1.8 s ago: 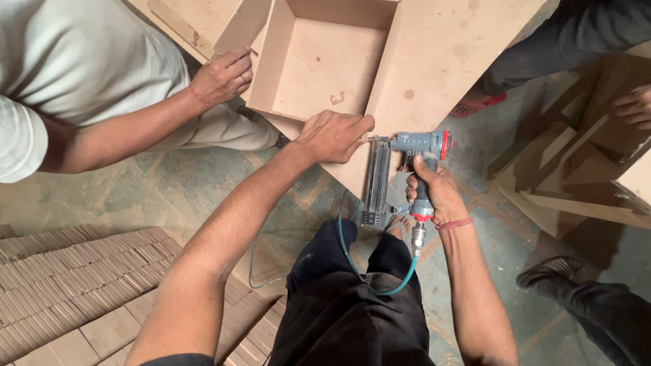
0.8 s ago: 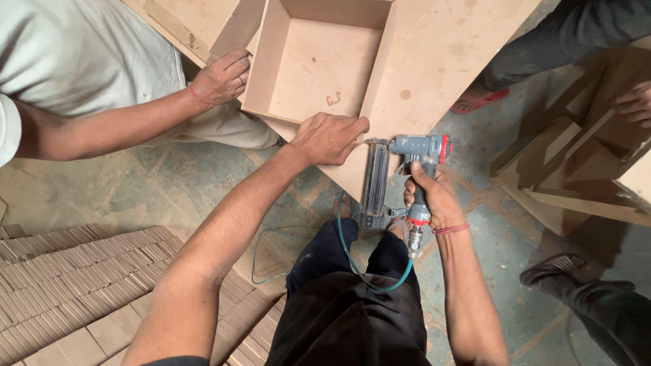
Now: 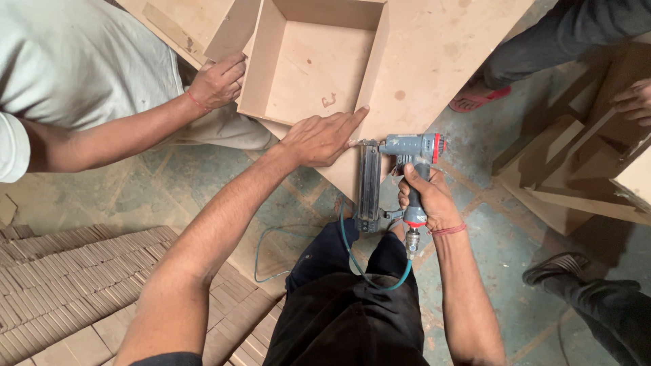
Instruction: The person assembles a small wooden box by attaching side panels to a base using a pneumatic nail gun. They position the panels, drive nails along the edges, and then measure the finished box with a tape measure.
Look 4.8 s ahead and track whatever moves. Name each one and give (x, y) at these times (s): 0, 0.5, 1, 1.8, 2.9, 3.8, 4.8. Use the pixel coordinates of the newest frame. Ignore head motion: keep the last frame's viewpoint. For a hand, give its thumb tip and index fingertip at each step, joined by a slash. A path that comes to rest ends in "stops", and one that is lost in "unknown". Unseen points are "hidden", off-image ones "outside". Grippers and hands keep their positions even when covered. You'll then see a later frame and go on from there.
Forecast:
left hand: (355, 144)/(365, 104) (353, 142)/(363, 107) (349, 145)/(364, 110) (348, 136)/(357, 114) (346, 140)/(361, 118) stops

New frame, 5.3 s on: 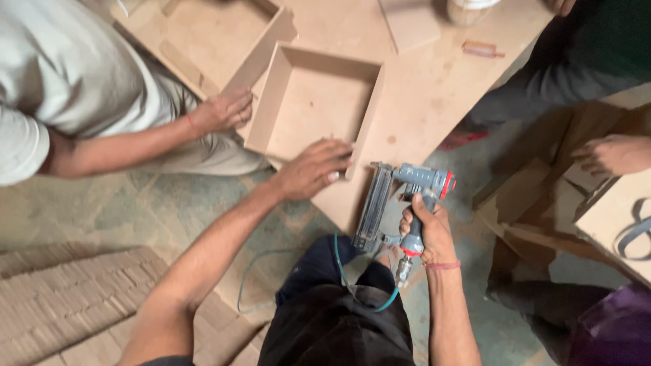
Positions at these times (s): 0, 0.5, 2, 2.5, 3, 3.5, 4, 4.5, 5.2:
small open wooden box: (314, 109) (312, 141) (340, 106) stops
gray and red pneumatic nail gun: (405, 198) (422, 165) (416, 154) (425, 141) (421, 129) (422, 124) (418, 128) (418, 138) (416, 140)
left hand: (338, 178)/(352, 160) (389, 105)/(383, 87) (391, 104)/(385, 104) (387, 105)/(382, 104) (383, 105)/(378, 105) (383, 102)/(380, 101) stops
right hand: (416, 195)/(404, 200) (435, 160)/(427, 170) (421, 158)/(419, 170) (427, 147)/(426, 157) (424, 131)/(418, 137) (425, 126)/(419, 131) (421, 130)/(414, 134) (424, 140)/(415, 146) (421, 142)/(411, 149)

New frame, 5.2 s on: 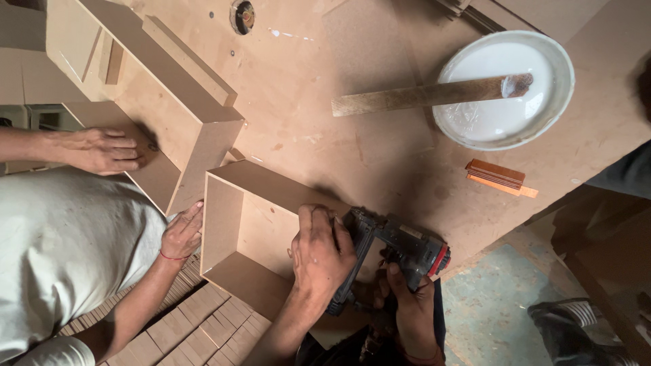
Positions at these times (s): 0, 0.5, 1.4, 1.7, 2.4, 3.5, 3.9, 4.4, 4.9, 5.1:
gray and red pneumatic nail gun: (390, 257) (390, 260) (395, 267) (389, 267) (389, 270) (391, 276) (390, 277) (394, 279) (433, 268) (449, 248)
left hand: (338, 221)/(334, 217) (335, 219)/(333, 212) (330, 234)/(312, 207) (323, 231)/(312, 208) (322, 233)/(313, 209) (328, 228)/(323, 205) (326, 229)/(322, 206) (326, 229)/(321, 207) (340, 253)/(333, 212) (338, 266)/(348, 233)
right hand: (392, 265)/(381, 268) (392, 271)/(381, 266) (394, 277)/(385, 271) (389, 279)/(383, 272) (388, 283)/(385, 271) (384, 292)/(384, 280) (384, 293)/(384, 280) (389, 291)/(390, 278) (445, 269)/(438, 279) (461, 243)/(455, 256)

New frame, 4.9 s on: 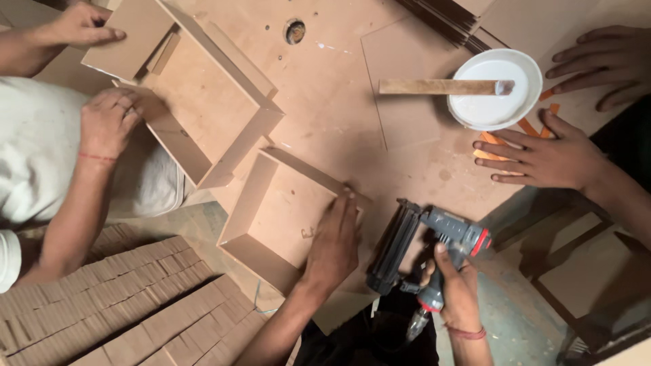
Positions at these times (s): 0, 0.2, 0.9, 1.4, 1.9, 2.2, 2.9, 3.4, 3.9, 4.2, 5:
small open wooden box: (293, 221) (294, 220) (321, 204) (342, 201) (347, 201) (349, 202) (349, 204) (349, 199) (347, 195) (348, 196) (376, 178)
gray and red pneumatic nail gun: (429, 249) (442, 231) (473, 246) (493, 243) (498, 244) (501, 244) (501, 242) (501, 241) (502, 240) (505, 240) (553, 238)
left hand: (354, 236)/(350, 199) (354, 245)/(366, 213) (370, 252)/(395, 224) (396, 253)/(419, 221) (399, 254)/(423, 226) (402, 256)/(428, 228) (402, 255)/(428, 227) (402, 250)/(428, 222) (401, 244)/(425, 217) (402, 244)/(425, 216) (332, 264)/(328, 222)
right hand: (439, 248)/(433, 258) (452, 224)/(447, 237) (473, 234)/(476, 251) (484, 232)/(492, 248) (490, 235)/(496, 247) (492, 235)/(498, 245) (493, 235)/(500, 245) (498, 236)/(501, 244) (506, 238)/(507, 245) (507, 240)/(512, 248) (554, 227)/(555, 235)

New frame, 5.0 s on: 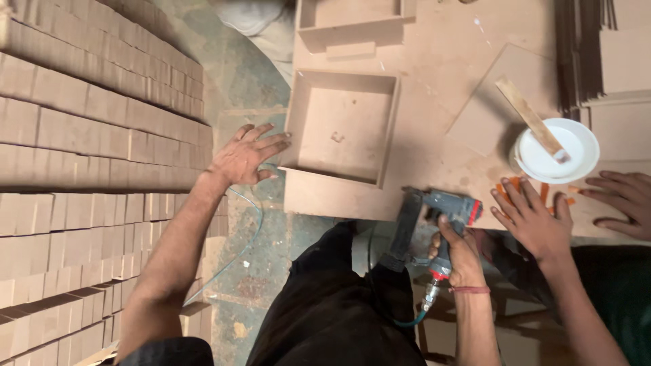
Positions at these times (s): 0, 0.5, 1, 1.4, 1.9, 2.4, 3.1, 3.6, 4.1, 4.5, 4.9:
small open wooden box: (340, 128) (335, 118) (317, 96) (320, 77) (307, 91) (291, 84) (296, 86) (300, 87) (300, 90) stops
gray and red pneumatic nail gun: (435, 226) (408, 225) (334, 232) (322, 223) (313, 208) (313, 198) (322, 192) (325, 195) (328, 200) (329, 204) (328, 207)
left hand: (272, 179)/(285, 144) (270, 156)/(276, 156) (302, 171)/(292, 161) (268, 123)/(260, 109) (278, 153)/(269, 139) (348, 151)/(361, 140) (352, 146)/(362, 137) (354, 147)/(368, 137) stops
right hand: (440, 218)/(438, 225) (432, 221)/(418, 226) (361, 233)/(349, 230) (341, 226)/(330, 218) (326, 216)/(316, 202) (322, 204)/(312, 193) (327, 194)/(316, 186) (325, 193)/(319, 187) (327, 198)/(322, 192) (325, 202)/(319, 194) (324, 203)/(319, 196)

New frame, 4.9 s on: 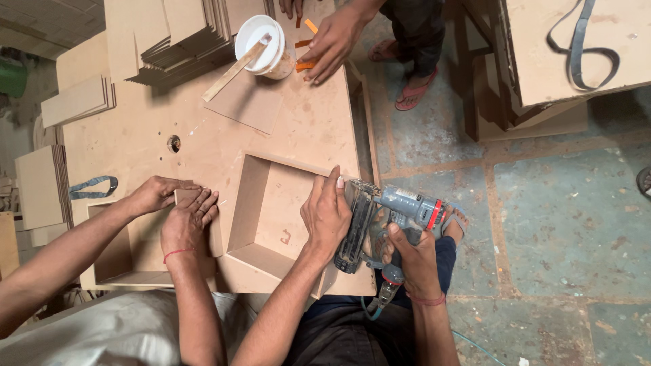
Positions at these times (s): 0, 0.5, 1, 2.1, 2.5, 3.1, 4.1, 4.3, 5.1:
small open wooden box: (289, 223) (294, 218) (340, 219) (379, 193) (373, 168) (391, 163) (374, 170) (370, 170) (342, 182)
gray and red pneumatic nail gun: (391, 223) (404, 245) (332, 212) (314, 89) (278, 79) (243, 140) stops
left hand: (340, 182)/(338, 167) (339, 259)/(331, 248) (363, 282)/(362, 276) (465, 278)/(458, 274) (375, 242)/(361, 249) (413, 235)/(404, 233) (339, 202)/(315, 199) (336, 206)/(313, 200) (393, 254)/(348, 245)
right hand: (391, 226)/(385, 228) (441, 203)/(437, 209) (405, 121)/(424, 132) (342, 56)/(350, 51) (351, 50)/(352, 27) (411, 114)/(404, 103) (339, 129)/(334, 106) (345, 123)/(334, 113) (404, 129)/(386, 106)

